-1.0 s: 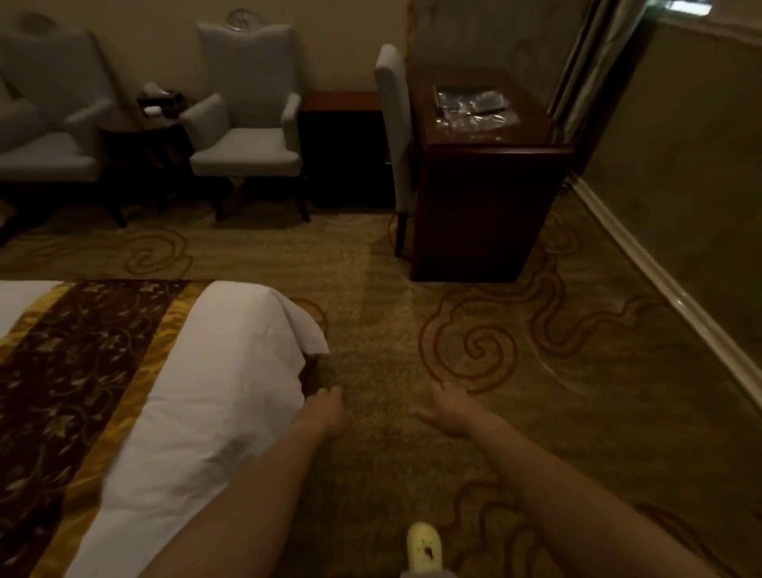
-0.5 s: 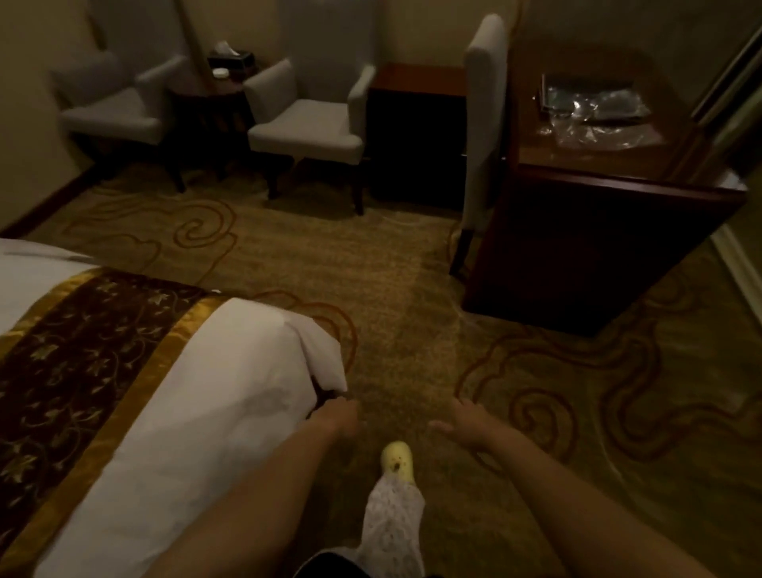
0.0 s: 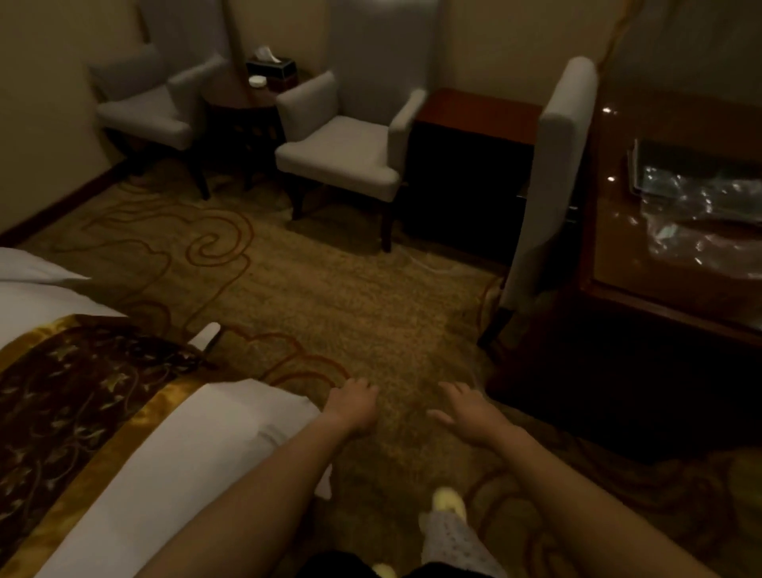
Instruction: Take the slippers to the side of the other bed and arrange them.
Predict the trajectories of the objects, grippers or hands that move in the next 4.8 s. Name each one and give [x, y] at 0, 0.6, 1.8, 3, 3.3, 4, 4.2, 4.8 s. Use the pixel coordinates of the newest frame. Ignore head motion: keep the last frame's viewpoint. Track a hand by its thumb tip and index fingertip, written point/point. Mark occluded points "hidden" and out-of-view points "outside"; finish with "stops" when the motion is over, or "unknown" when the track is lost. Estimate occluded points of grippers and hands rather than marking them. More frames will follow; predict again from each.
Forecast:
white slipper with dark trim: [205, 337] [205, 337] [205, 337] [205, 337] [194, 340] [177, 344] [175, 341] [174, 329]
white slipper with dark trim: hidden hidden hidden hidden hidden [190, 331] [191, 330] [179, 316]
left hand: [374, 404]/[371, 393] [327, 276]/[316, 277] [185, 211]/[179, 224] [175, 289]/[180, 300] [199, 331]/[201, 342] [201, 344]/[204, 349] [201, 345]/[205, 352] [206, 340]/[199, 339]
right hand: [429, 411]/[442, 383] [357, 250]/[352, 240] [172, 175]/[156, 184] [166, 286]/[167, 292] [187, 334]/[189, 333] [173, 339]/[164, 341] [172, 336]/[164, 337] [179, 339]/[185, 343]

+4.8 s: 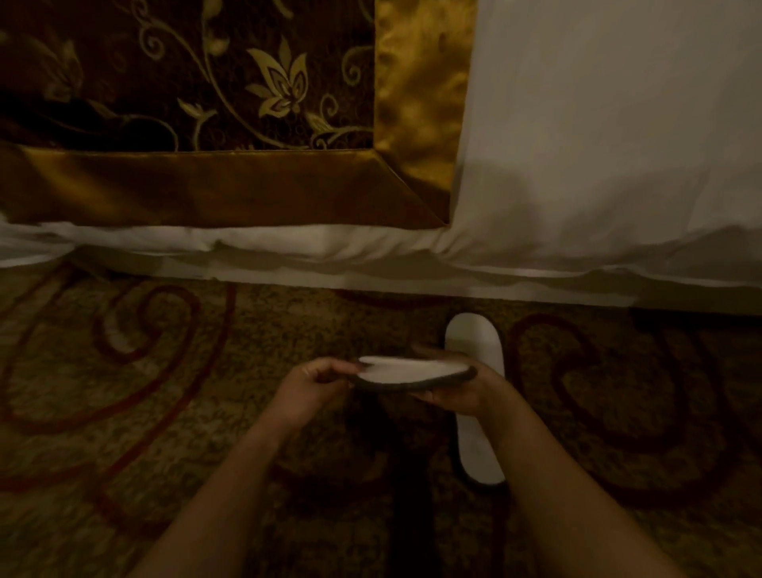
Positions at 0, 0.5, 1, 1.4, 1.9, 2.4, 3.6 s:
white slipper with dark trim: [479, 399] [479, 399] [478, 393] [466, 369] [433, 386] [488, 416] [501, 425]
white slipper with dark trim: [412, 373] [379, 425] [394, 415] [397, 420] [397, 420] [397, 420] [407, 420]
left hand: [345, 385]/[358, 376] [357, 424]/[348, 403] [371, 403]/[362, 392] [420, 364]/[426, 329] [411, 353]/[402, 339] [466, 429]/[439, 406] [430, 447]/[387, 399]
right hand: [410, 353]/[397, 359] [403, 400]/[416, 386] [444, 399]/[502, 372] [448, 402]/[495, 344] [466, 387]/[453, 326] [517, 401]/[519, 407] [455, 426]/[505, 389]

